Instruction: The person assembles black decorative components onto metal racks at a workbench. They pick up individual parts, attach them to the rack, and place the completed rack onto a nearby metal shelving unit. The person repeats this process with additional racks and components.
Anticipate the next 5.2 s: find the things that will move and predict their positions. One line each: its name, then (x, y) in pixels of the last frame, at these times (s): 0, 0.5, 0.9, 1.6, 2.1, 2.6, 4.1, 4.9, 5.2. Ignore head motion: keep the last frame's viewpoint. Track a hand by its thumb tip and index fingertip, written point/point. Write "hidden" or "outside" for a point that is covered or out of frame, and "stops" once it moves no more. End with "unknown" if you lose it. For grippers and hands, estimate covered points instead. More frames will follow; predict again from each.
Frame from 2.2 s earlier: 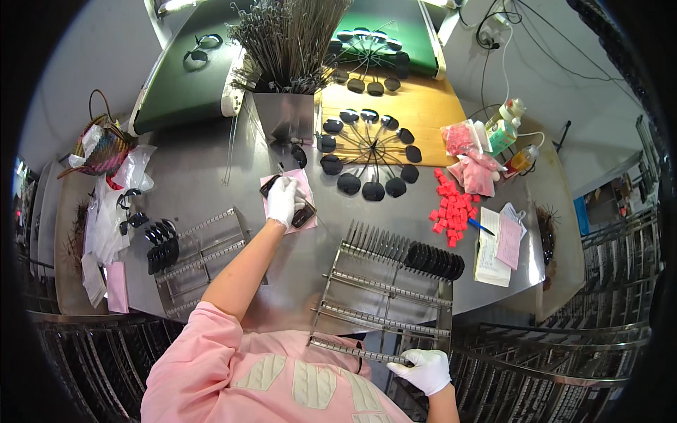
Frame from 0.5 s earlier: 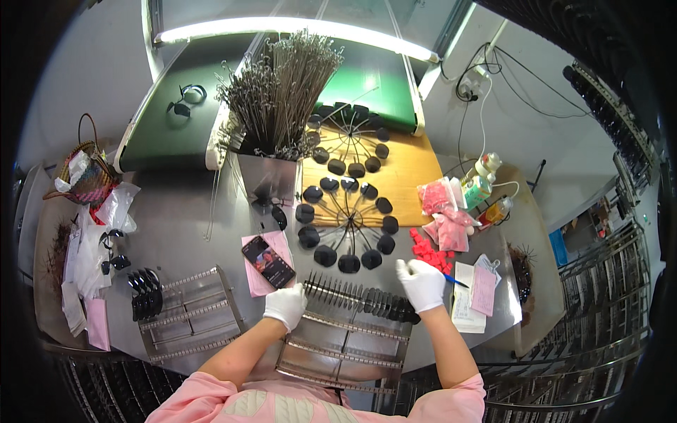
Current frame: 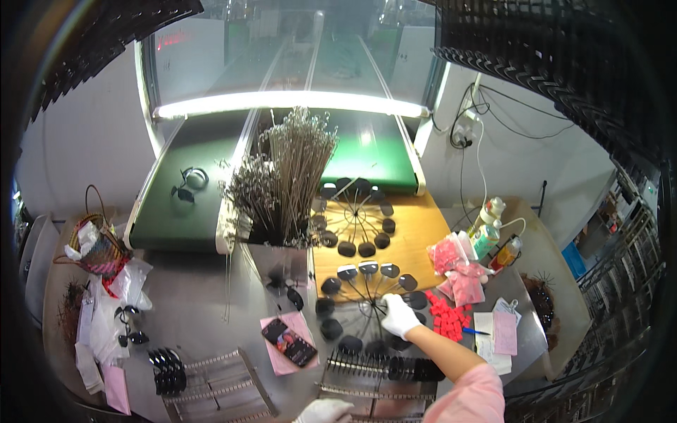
spoked lens holder wheel: (370, 307) (357, 230) (359, 246) (318, 377) (293, 392) (324, 401) (332, 401) (381, 419) (369, 395)
spoked lens holder wheel: (354, 217) (354, 217) (366, 231) (363, 420) outside hidden outside outside outside
left hand: (349, 415)/(349, 406) (355, 414)/(346, 414) (351, 413)/(344, 414) (340, 384)/(344, 370) (322, 393)/(316, 372) (309, 410)/(327, 392) (333, 414)/(353, 393) outside/(393, 393) outside/(371, 378)
right hand: (388, 312)/(385, 303) (372, 233)/(371, 228) (371, 245)/(370, 244) (335, 402)/(352, 368) (296, 408)/(312, 383) outside (316, 410)/(315, 396) (342, 410)/(343, 390) (353, 401)/(353, 379)

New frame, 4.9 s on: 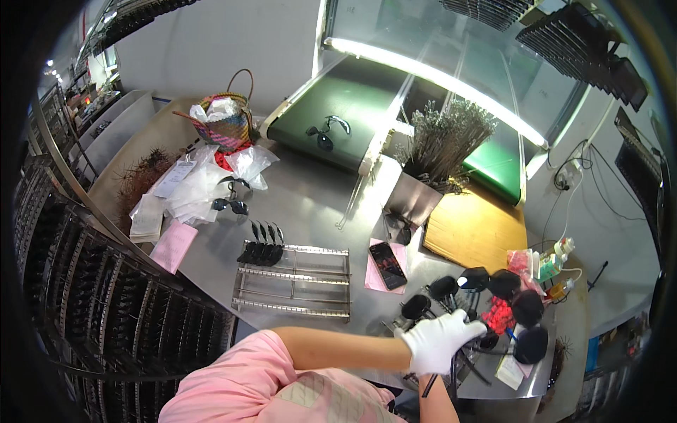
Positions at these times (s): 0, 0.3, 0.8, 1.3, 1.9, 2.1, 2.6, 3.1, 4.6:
spoked lens holder wheel: (471, 328) (475, 300) (454, 288) (485, 330) (483, 297) (452, 351) (452, 322) (447, 324) hidden
spoked lens holder wheel: (476, 323) (480, 295) (459, 283) (488, 327) (486, 295) (454, 352) (455, 322) (450, 324) hidden
stack of black lenses: hidden hidden hidden hidden (398, 358) (385, 359) (389, 347) hidden (420, 342)
left hand: (450, 355)/(475, 319) (467, 338)/(476, 292) (463, 322)/(466, 280) (452, 340)/(479, 316) (469, 299)/(519, 319) (454, 336)/(491, 369) (445, 318)/(505, 319) (438, 330)/(480, 283) (404, 385)/(426, 388)
right hand: (410, 336)/(417, 319) (422, 331)/(426, 315) (432, 329)/(439, 316) (437, 352)/(422, 344) (406, 369)/(410, 342) (377, 365)/(369, 344) (378, 344)/(379, 327) (385, 337)/(397, 314) (401, 356)/(407, 339)

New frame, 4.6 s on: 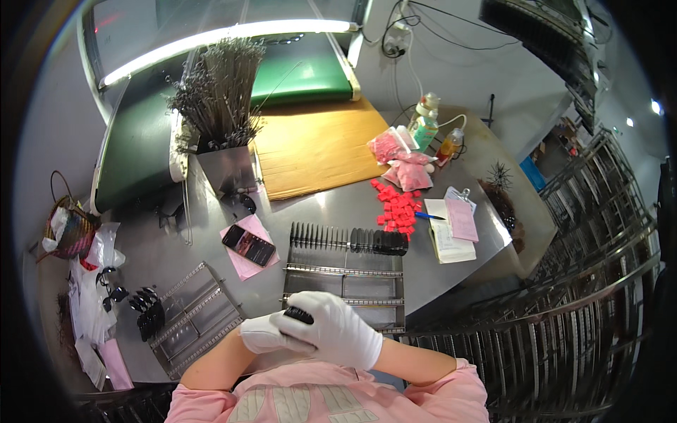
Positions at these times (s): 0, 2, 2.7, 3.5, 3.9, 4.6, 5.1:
metal lens rack: (345, 280) (345, 280) (345, 280) (345, 280) (345, 280) (345, 280) (326, 279)
stack of black lenses: (299, 315) (295, 312) (355, 296) (373, 271) (389, 275) (382, 271) hidden
left hand: (316, 366)/(342, 355) (305, 315)/(314, 310) (351, 337)/(347, 319) (264, 172)/(258, 141) (215, 96)/(217, 90) (206, 95)/(200, 89) (216, 89)/(212, 87)
right hand: (297, 336)/(283, 320) (350, 289)/(349, 261) (355, 310)/(358, 274) (376, 292)/(372, 272) (405, 299)/(411, 262) (386, 323)/(387, 299) (370, 324)/(381, 312)

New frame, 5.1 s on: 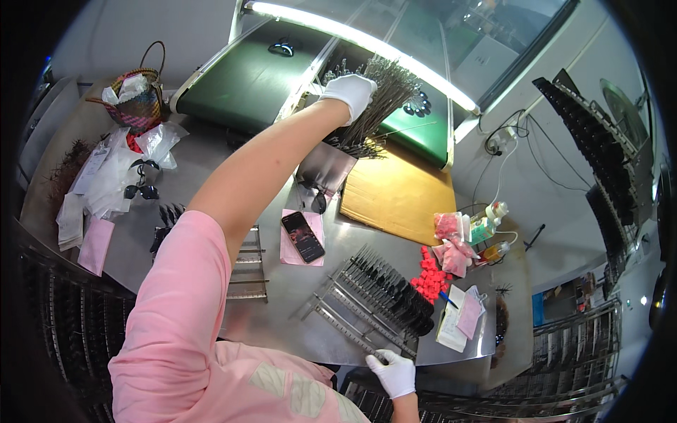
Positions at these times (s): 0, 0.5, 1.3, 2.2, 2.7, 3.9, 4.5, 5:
metal lens rack: (365, 305) (365, 321) (368, 335) (364, 316) (364, 312) (351, 295) stops
thin metal wire rod: hidden (382, 61) (306, 231) (324, 277) (332, 286) hidden hidden hidden
ring clip with curved black lenses: (244, 158) (244, 158) (244, 158) (244, 158) (244, 158) (244, 158) (194, 212) (184, 262)
left hand: (371, 99)/(366, 94) (396, 48)/(402, 50) (306, 222)/(306, 225) (317, 266)/(319, 271) (320, 278)/(310, 271) (237, 289)/(238, 278) (195, 240)/(194, 224) (196, 269)/(202, 264)
right hand: (367, 358)/(377, 353) (359, 376)/(368, 373) (354, 392)/(360, 385) (351, 375)/(359, 367) (340, 365)/(348, 358) (247, 183)/(266, 160) (208, 237)/(198, 227) (208, 258)/(202, 240)

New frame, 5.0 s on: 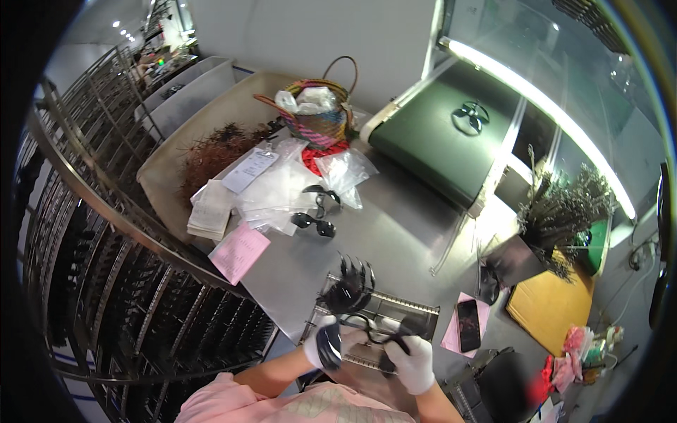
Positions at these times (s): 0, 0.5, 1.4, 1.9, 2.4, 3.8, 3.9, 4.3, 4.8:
ring clip with curved black lenses: (358, 330) (303, 283) (315, 288) (325, 296) (303, 280) hidden hidden hidden hidden
ring clip with curved black lenses: (316, 210) (316, 210) (316, 210) (316, 210) (316, 210) (361, 299) (365, 303) (315, 266) (335, 327)
curved black visor lens: (400, 338) (392, 288) (386, 287) (382, 288) (378, 292) hidden hidden hidden hidden
curved black visor lens: hidden hidden hidden hidden hidden (395, 320) (389, 332) (408, 306) (400, 301)
left hand: (367, 339)/(375, 336) (308, 296)/(316, 308) (320, 302)/(324, 310) (326, 313)/(329, 313) (301, 281)/(311, 295) (363, 302)/(370, 296) (359, 299)/(362, 294) (318, 284)/(324, 298) (350, 331)/(351, 334)
right hand: (392, 342)/(391, 321) (389, 303)/(397, 284) (388, 298)/(392, 286) (376, 301)/(397, 289) (396, 314)/(397, 299) (381, 316)/(374, 300) (398, 323)/(385, 308) (405, 307)/(406, 293) (404, 295)/(398, 291)

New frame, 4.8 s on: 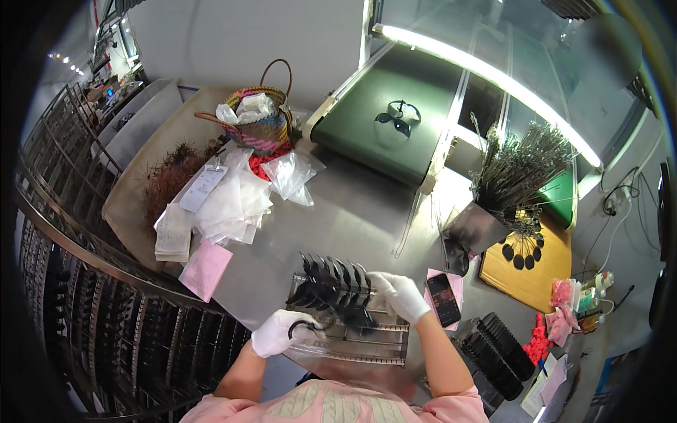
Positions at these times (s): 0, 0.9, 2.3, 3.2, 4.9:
ring clip with curved black lenses: (398, 118) (398, 118) (347, 206) (314, 282) (369, 308)
curved black visor lens: hidden hidden (380, 214) (386, 288) (387, 280)
curved black visor lens: hidden hidden (320, 203) (308, 265) (378, 328)
left hand: (319, 326)/(321, 328) (357, 301)/(364, 265) (328, 273)/(319, 243) (314, 298)/(320, 299) (343, 302)/(349, 314)
right hand: (367, 281)/(362, 279) (379, 290)/(379, 283) (376, 212)/(362, 214) (389, 289)/(384, 288) (388, 309)/(378, 297)

